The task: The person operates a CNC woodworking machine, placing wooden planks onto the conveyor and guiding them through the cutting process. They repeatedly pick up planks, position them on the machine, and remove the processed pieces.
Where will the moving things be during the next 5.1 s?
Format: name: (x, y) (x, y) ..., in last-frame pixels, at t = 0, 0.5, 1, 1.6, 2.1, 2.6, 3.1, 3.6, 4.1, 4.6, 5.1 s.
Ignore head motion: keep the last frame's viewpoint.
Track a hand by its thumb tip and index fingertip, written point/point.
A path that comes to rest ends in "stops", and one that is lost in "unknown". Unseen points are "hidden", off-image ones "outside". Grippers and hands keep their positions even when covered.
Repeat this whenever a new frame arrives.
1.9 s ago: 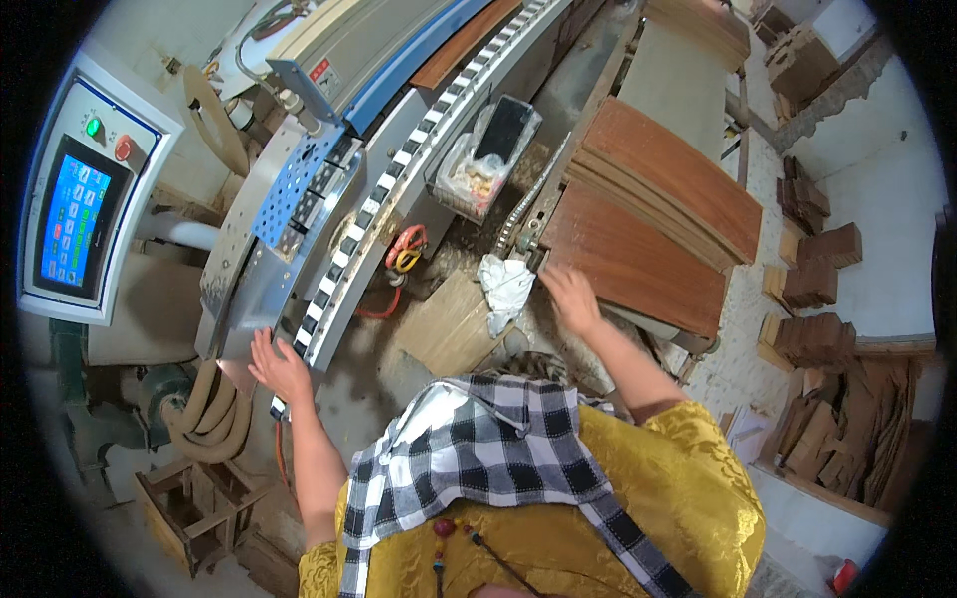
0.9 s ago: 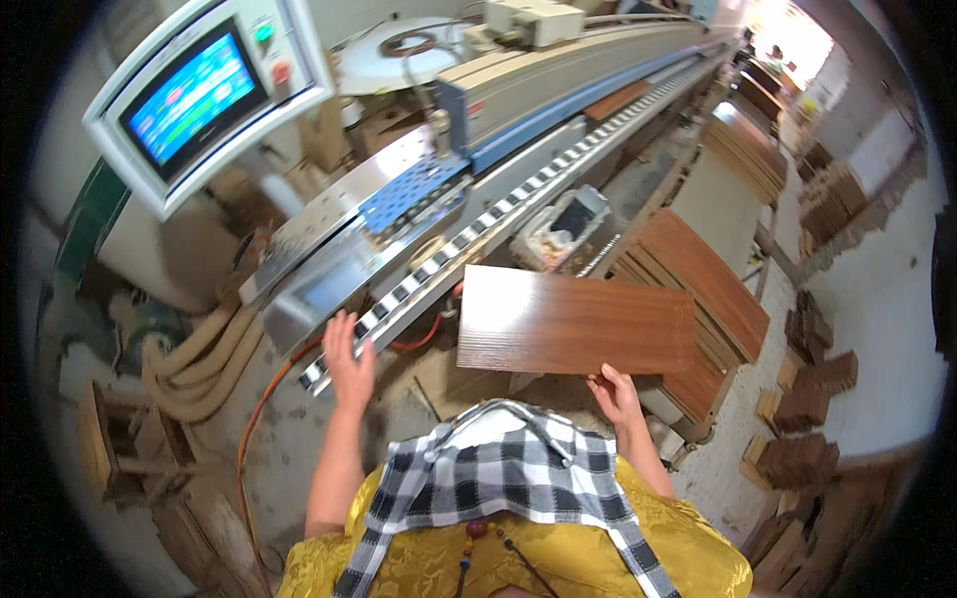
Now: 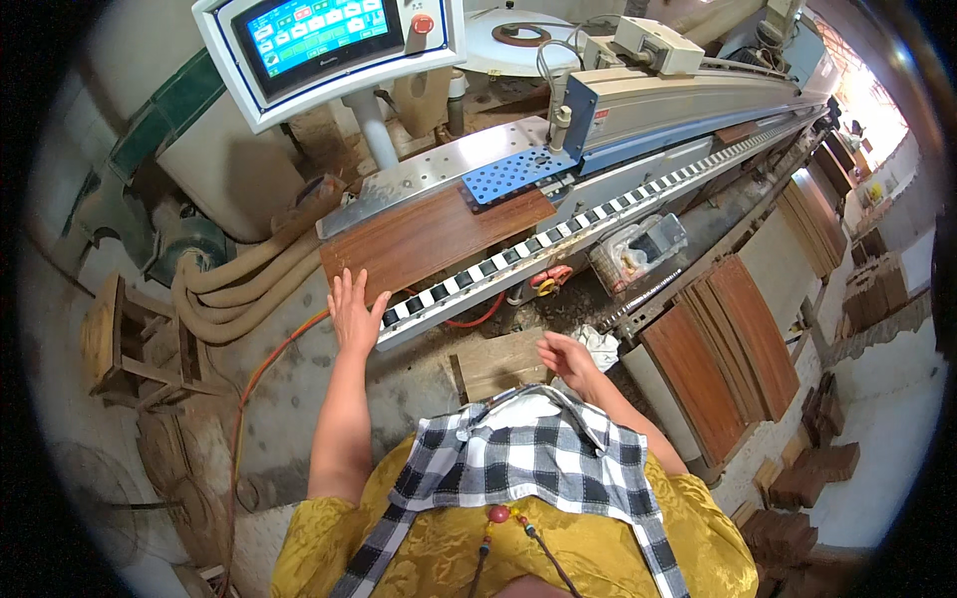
reddish-brown wooden plank: (434, 241) (461, 228) (535, 215) (693, 156) stops
reddish-brown wooden plank: (692, 381) (692, 381) (692, 381) (692, 381) (691, 388) (682, 387) (586, 310) (443, 264) (428, 236) (431, 238) (449, 234)
left hand: (386, 299)/(361, 275) (367, 304)/(344, 281) (416, 277)/(390, 256) (407, 272)/(391, 256) (407, 272)/(392, 258) (413, 273)/(400, 259) (442, 311)/(428, 279) (395, 332)/(374, 303) (385, 295)/(362, 271) (358, 311)/(337, 292) (359, 309)/(338, 289)
right hand: (552, 338)/(543, 335) (594, 430)/(590, 429) (614, 397)/(609, 404) (631, 355)/(635, 332) (660, 411)/(647, 413) (680, 422)/(677, 423) (608, 349)/(604, 353) (490, 303)/(480, 295) (589, 401)/(585, 407) (593, 422)/(591, 428) (589, 429)/(588, 433)

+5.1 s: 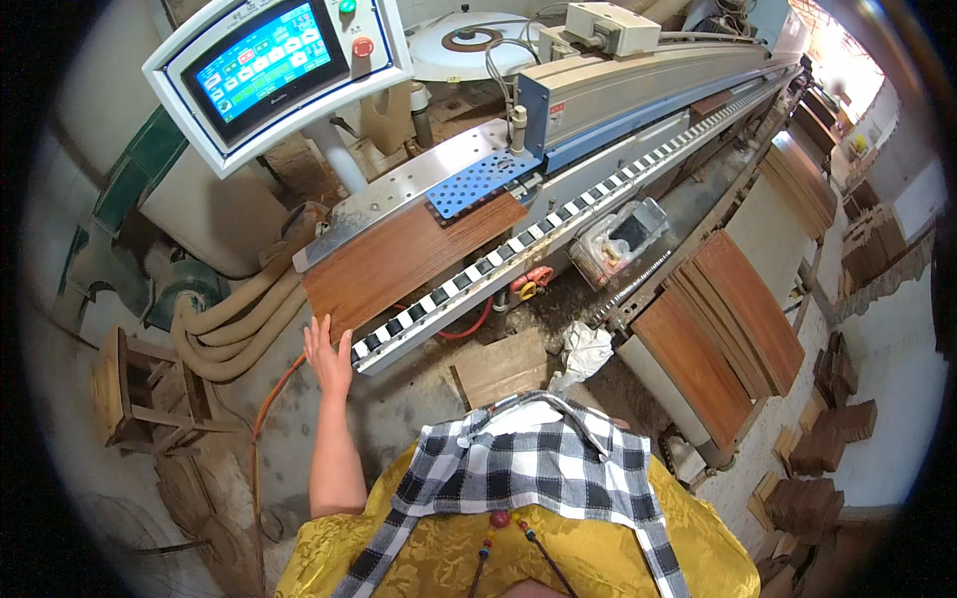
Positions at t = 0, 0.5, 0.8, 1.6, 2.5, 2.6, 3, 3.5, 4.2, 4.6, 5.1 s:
reddish-brown wooden plank: (411, 256) (453, 239) (520, 224) (613, 159) stops
reddish-brown wooden plank: (692, 366) (692, 366) (692, 366) (692, 366) (634, 328) (595, 314) (448, 297) (396, 262) (401, 258) (405, 254) (426, 247)
left hand: (348, 333)/(327, 317) (381, 308)/(355, 292) (399, 294)/(375, 271) (390, 297)/(373, 280) (410, 304)/(391, 283) (418, 315)/(400, 288) (414, 368)/(389, 335) (373, 321)/(347, 297) (361, 327)/(329, 311) (359, 329)/(329, 311) (368, 321)/(337, 302)
right hand: (597, 424)/(596, 428) (611, 411)/(607, 413) (616, 364)/(614, 361) (639, 392)/(638, 395) (660, 371)/(657, 369) (630, 354)/(624, 355) (489, 317)/(486, 321) (554, 351)/(550, 357) (598, 411)/(600, 421) (589, 415)/(595, 425) (599, 419)/(602, 429)

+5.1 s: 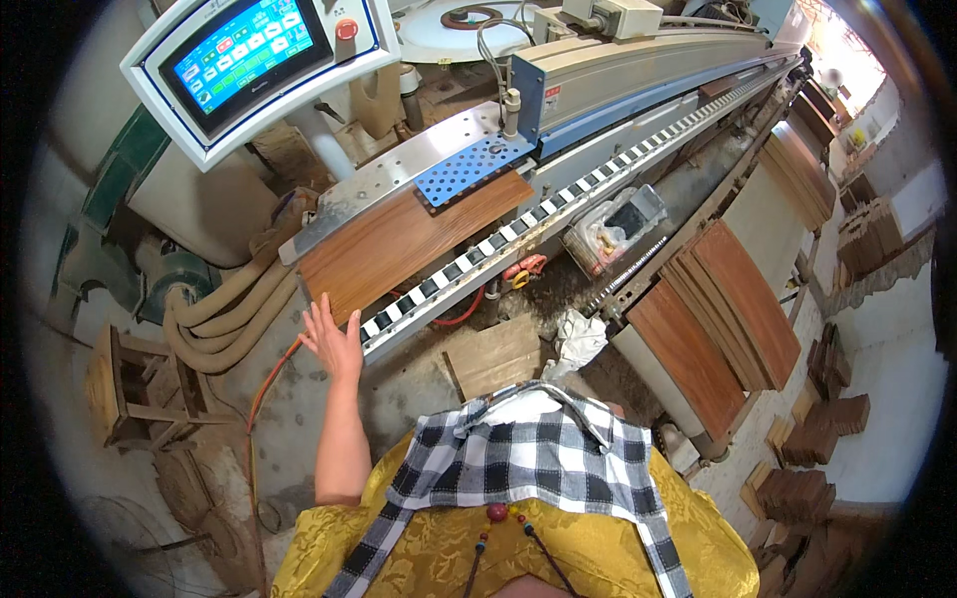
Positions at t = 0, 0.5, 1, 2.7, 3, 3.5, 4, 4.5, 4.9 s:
reddish-brown wooden plank: (411, 242) (450, 213) (713, 92) stops
reddish-brown wooden plank: (686, 356) (686, 356) (686, 356) (459, 286) (447, 290) (393, 256) (397, 252) (452, 249) (478, 241)
left hand: (356, 314)/(323, 295) (393, 283)/(354, 261) (376, 288)/(355, 269) (412, 377)/(386, 337) (405, 377)/(372, 343) (365, 316)/(333, 295) (354, 314)/(321, 298) (329, 319)/(306, 301) (340, 306)/(314, 288)
right hand: (592, 407)/(595, 416) (618, 353)/(619, 344) (621, 356)/(620, 331) (478, 313)/(476, 315) (470, 315)/(468, 317) (479, 309)/(468, 300) (589, 413)/(591, 420) (582, 414)/(582, 422) (593, 424)/(587, 429)

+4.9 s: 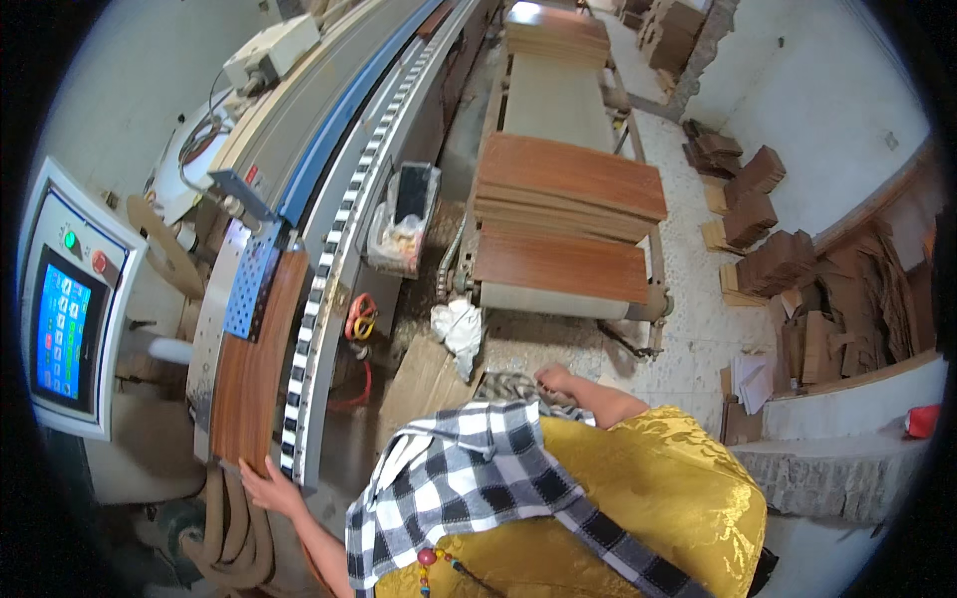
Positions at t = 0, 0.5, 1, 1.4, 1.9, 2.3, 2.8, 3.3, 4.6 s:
reddish-brown wooden plank: (257, 363) (278, 304) (281, 225) stops
reddish-brown wooden plank: (562, 265) (562, 265) (564, 262) (542, 277) (336, 351) (269, 400) (257, 389) hidden (261, 380)
left hand: (264, 458)/(239, 460) (271, 410)/(241, 414) (271, 417)/(245, 418) (275, 419)/(250, 419) (338, 440)/(296, 425) (301, 474)/(270, 470) (277, 454)/(253, 455) unknown
right hand: (536, 377)/(536, 384) (551, 307)/(544, 307) (582, 269)/(576, 279) (578, 296)/(579, 298) (395, 345)/(394, 348) (314, 394)/(309, 397) (481, 358)/(483, 362) (535, 372)/(544, 375) (519, 376)/(528, 378)

